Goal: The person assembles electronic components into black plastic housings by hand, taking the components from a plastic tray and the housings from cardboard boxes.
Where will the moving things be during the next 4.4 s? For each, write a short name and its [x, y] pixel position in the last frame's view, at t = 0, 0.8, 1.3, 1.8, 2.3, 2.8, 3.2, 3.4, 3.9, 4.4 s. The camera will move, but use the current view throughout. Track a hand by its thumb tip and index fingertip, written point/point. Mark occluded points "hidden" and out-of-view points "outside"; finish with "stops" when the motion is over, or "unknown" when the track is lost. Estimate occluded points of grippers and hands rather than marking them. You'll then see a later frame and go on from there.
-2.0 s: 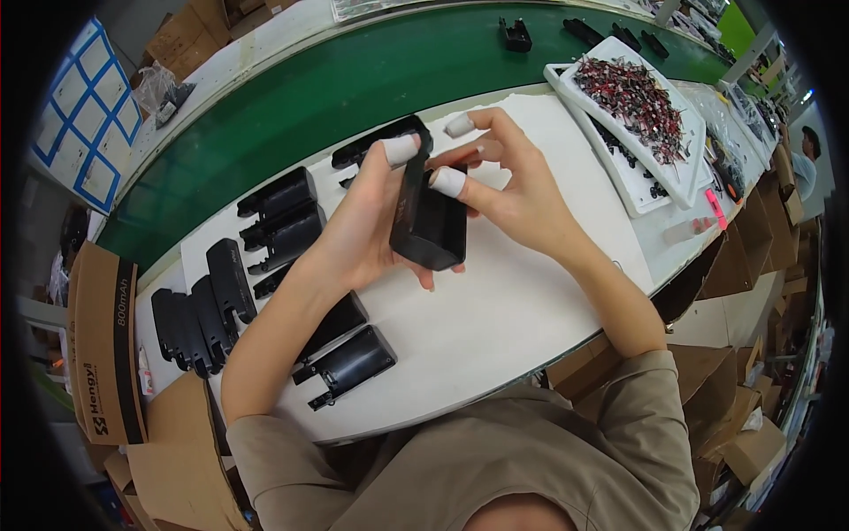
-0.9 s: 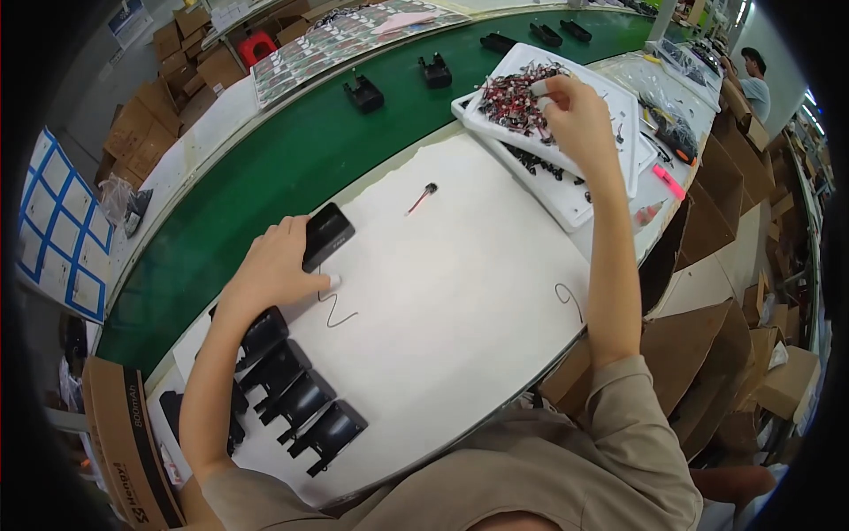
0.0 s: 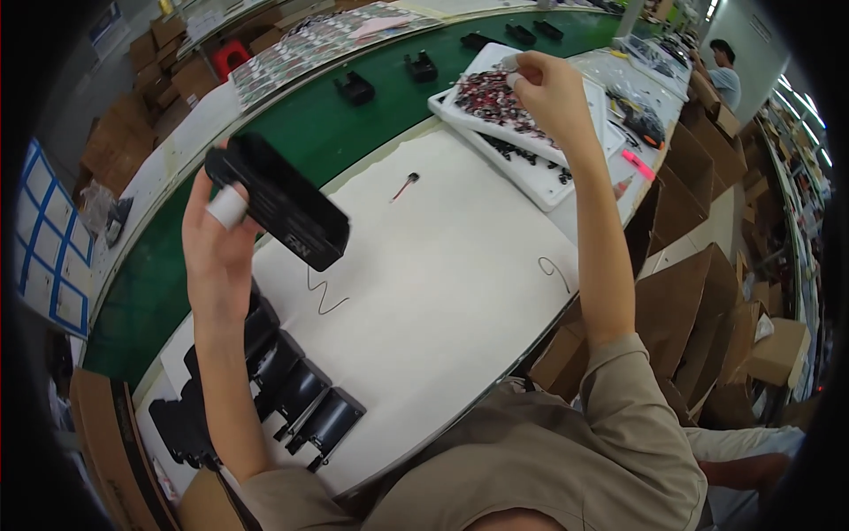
black plastic housing: [281, 199] [284, 227] [339, 262] [347, 271] [348, 269] [352, 234] [367, 206] [368, 194] [419, 168] [416, 176]
small component with red wires: [511, 82] [382, 203] [357, 212] [359, 207] [361, 201] [363, 197] [376, 171] [378, 161] [401, 149] [422, 138]
left hand: [231, 186]/[236, 142] [252, 177]/[301, 176] [321, 200]/[360, 206] [334, 215]/[365, 215] [330, 212]/[366, 224] [336, 190]/[371, 199] [344, 162]/[388, 178] [350, 151]/[388, 166] [406, 130]/[432, 153] [397, 142]/[428, 161]
right hand: [516, 78]/[514, 64] [403, 197]/[393, 191] [379, 217]/[370, 206] [375, 230]/[369, 220] [374, 225]/[366, 220] [382, 180]/[381, 168] [404, 145]/[402, 129] [410, 140]/[410, 111] [421, 140]/[430, 111] [417, 148]/[437, 102]

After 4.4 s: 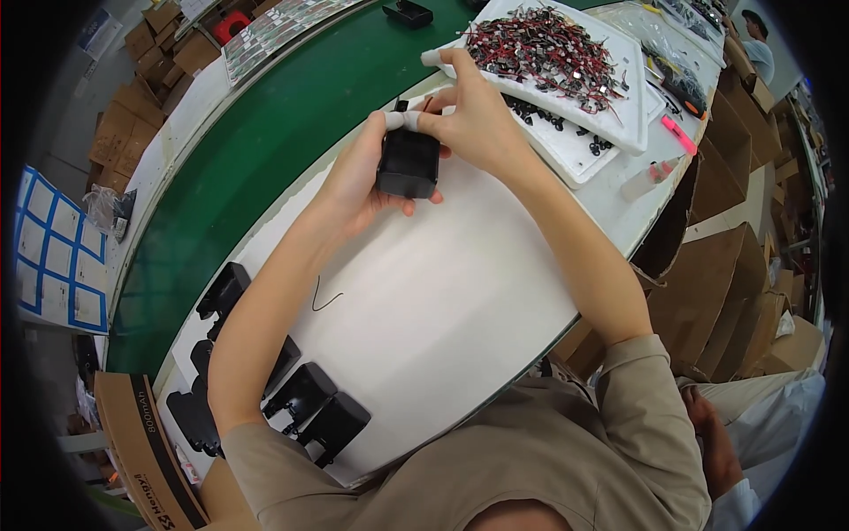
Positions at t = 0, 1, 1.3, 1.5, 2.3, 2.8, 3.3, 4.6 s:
black plastic housing: [409, 157] [369, 47] stops
black plastic housing: [223, 289] [228, 288] [229, 288] [231, 294] [268, 238] [281, 206] [329, 204] [358, 183]
small component with red wires: hidden hidden hidden hidden hidden [421, 91] [398, 122] [372, 131]
left hand: [390, 111]/[432, 129] [341, 177]/[325, 142] [240, 301]/[214, 286] [223, 307]/[214, 286] [279, 206]/[257, 190] [286, 231]/[306, 180] [335, 233]/[310, 171] [394, 219]/[367, 133]
right hand: [418, 114]/[439, 58] [515, 62]/[508, 52] [531, 47]/[526, 33] [528, 63]/[513, 49] [536, 44]/[533, 33] [427, 90]/[425, 76] [411, 123]/[400, 111] [393, 145]/[387, 115]

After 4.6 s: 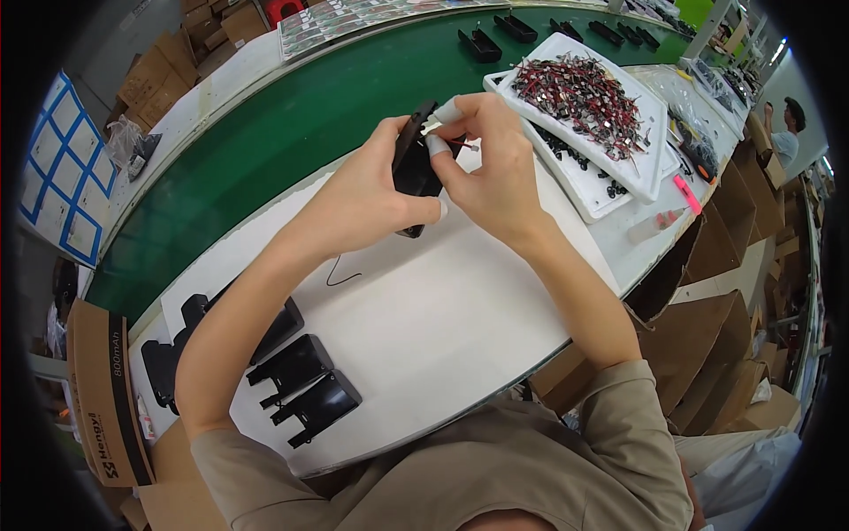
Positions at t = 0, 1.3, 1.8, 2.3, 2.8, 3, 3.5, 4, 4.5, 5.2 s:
black plastic housing: [417, 166] [457, 37] stops
black plastic housing: [250, 292] [250, 292] [250, 292] [248, 294] [358, 181] [387, 198] [358, 223] [363, 223] [364, 250] [364, 250]
small component with red wires: [468, 147] [468, 147] [468, 147] [435, 177] [443, 146] [426, 137] [396, 166] [354, 211] [399, 207] [395, 219]
left hand: [437, 207]/[423, 129] [414, 94]/[407, 74] [283, 388]/[266, 280] [233, 303]/[229, 284] [337, 181]/[343, 156] [360, 195]/[368, 173] [325, 179]/[350, 155] [370, 199]/[384, 179] [362, 216]/[411, 209] [352, 204]/[408, 235]
right hand: [446, 145]/[451, 116] [509, 106]/[520, 88] [515, 110]/[518, 90] [468, 174]/[441, 168] [463, 153]/[447, 144] [438, 148]/[435, 130] [400, 246]/[378, 242] [401, 210]/[407, 182] [421, 214]/[431, 199] [420, 217]/[425, 160]

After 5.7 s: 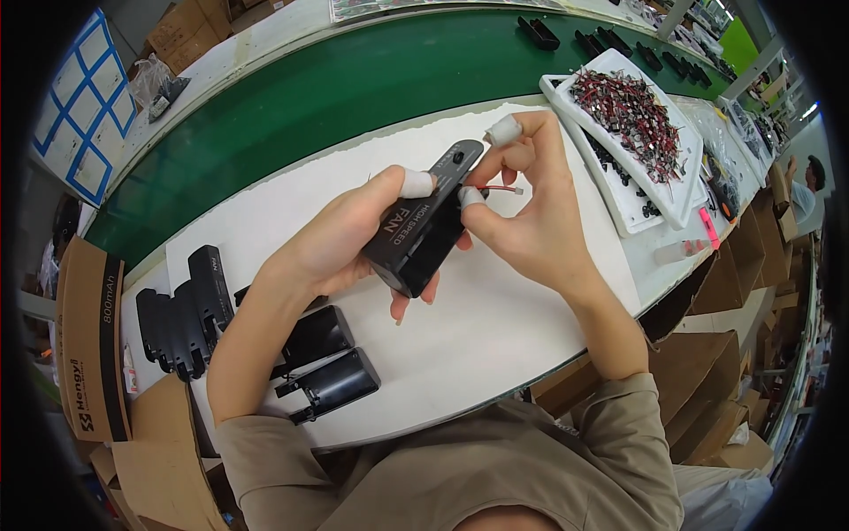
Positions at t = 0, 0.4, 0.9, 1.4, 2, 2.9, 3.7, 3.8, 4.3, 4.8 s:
black plastic housing: [424, 223] [422, 228] [416, 224] [402, 219] [453, 155] [568, 26] stops
black plastic housing: [300, 294] [300, 294] [300, 294] [300, 294] [300, 294] [300, 294] [337, 195] [398, 175] [482, 175] [487, 189]
small component with red wires: [496, 189] [494, 190] [476, 173] [464, 167] hidden hidden hidden hidden hidden hidden
small component with red wires: hidden hidden hidden hidden hidden hidden hidden [633, 100] [456, 146] [487, 116]
left hand: [418, 171]/[461, 220] [422, 174]/[462, 219] [414, 163]/[462, 209] [406, 156]/[461, 213] [441, 124]/[466, 161] [435, 131]/[434, 117] [309, 187]/[314, 169] [372, 164]/[375, 136] [427, 173]/[432, 157] [468, 178]/[461, 159]
right hand: [482, 199]/[498, 140] [479, 201]/[496, 142] [476, 187]/[504, 118] [475, 198]/[490, 120] [552, 125]/[573, 78] [598, 114]/[603, 101] [634, 112]/[635, 99] [636, 103]/[637, 91] [482, 146]/[475, 131] [487, 134]/[482, 125]

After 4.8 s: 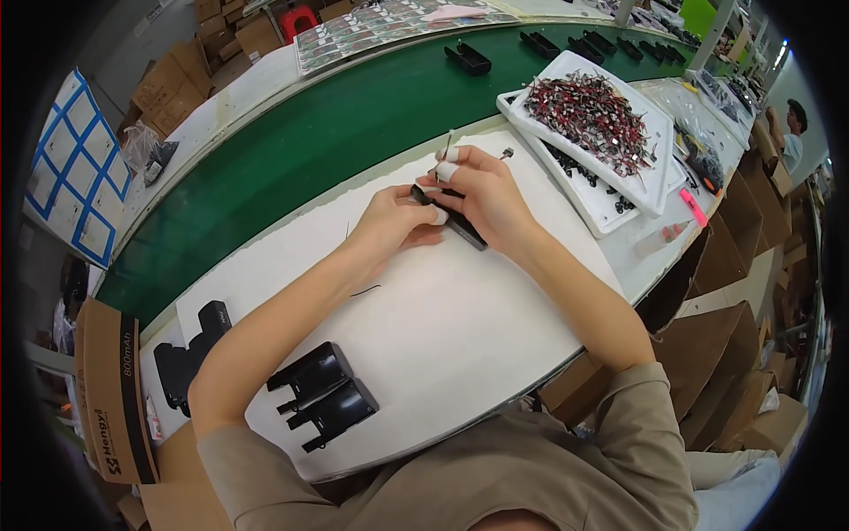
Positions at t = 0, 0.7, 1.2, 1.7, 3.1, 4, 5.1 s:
black plastic housing: [451, 219] [444, 204] [415, 208] [421, 215] [426, 220] [425, 165] [463, 81]
small component with red wires: [444, 150] [497, 109] [445, 147] [470, 130] [457, 177] [438, 127] hidden
small component with red wires: [505, 154] [505, 154] [505, 154] [505, 154] [505, 154] [505, 154] [497, 139]
left hand: [437, 210]/[431, 192] [439, 174]/[418, 135] [419, 188]/[411, 143] [414, 172]/[425, 157] [408, 153]/[439, 177] [423, 130]/[448, 150] [337, 472]/[329, 363]
right hand: [446, 167]/[441, 159] [499, 122]/[478, 100] [456, 156]/[457, 154] [482, 132]/[470, 133] [456, 193]/[461, 184] [507, 121]/[516, 110] [508, 150]/[501, 138]

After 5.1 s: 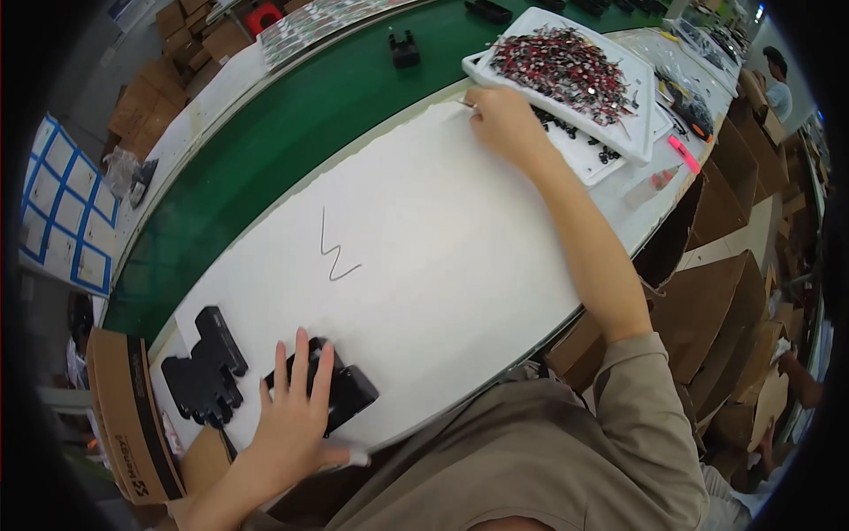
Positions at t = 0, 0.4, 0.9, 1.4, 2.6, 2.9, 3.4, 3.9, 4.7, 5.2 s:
black plastic housing: [305, 369] [330, 286] [429, 119] [413, 118] [468, 91] [454, 100] [449, 104] [445, 109] [440, 105] [442, 85]
black plastic housing: [345, 397] [353, 319] [436, 149] [435, 197] stops
small component with red wires: [468, 105] [476, 97] [487, 81] [457, 87] [487, 71] [496, 66] [489, 71] [493, 79] [473, 71] hidden
left hand: [345, 458]/[323, 349] [347, 342]/[338, 251] [441, 163]/[445, 94] [381, 139]/[385, 103] [474, 86]/[471, 80] [437, 73]/[467, 99] [437, 72]/[467, 98] [438, 72]/[465, 103] [428, 68]/[465, 99] [441, 53]/[456, 80]
right hand: [481, 114]/[472, 103] [482, 105]/[477, 92] [487, 88]/[488, 75] [465, 92]/[463, 84] [478, 70]/[478, 60] [485, 73]/[488, 62] [488, 82]/[491, 74] [481, 90]/[491, 78] [478, 82]/[468, 84] [540, 57]/[531, 48]

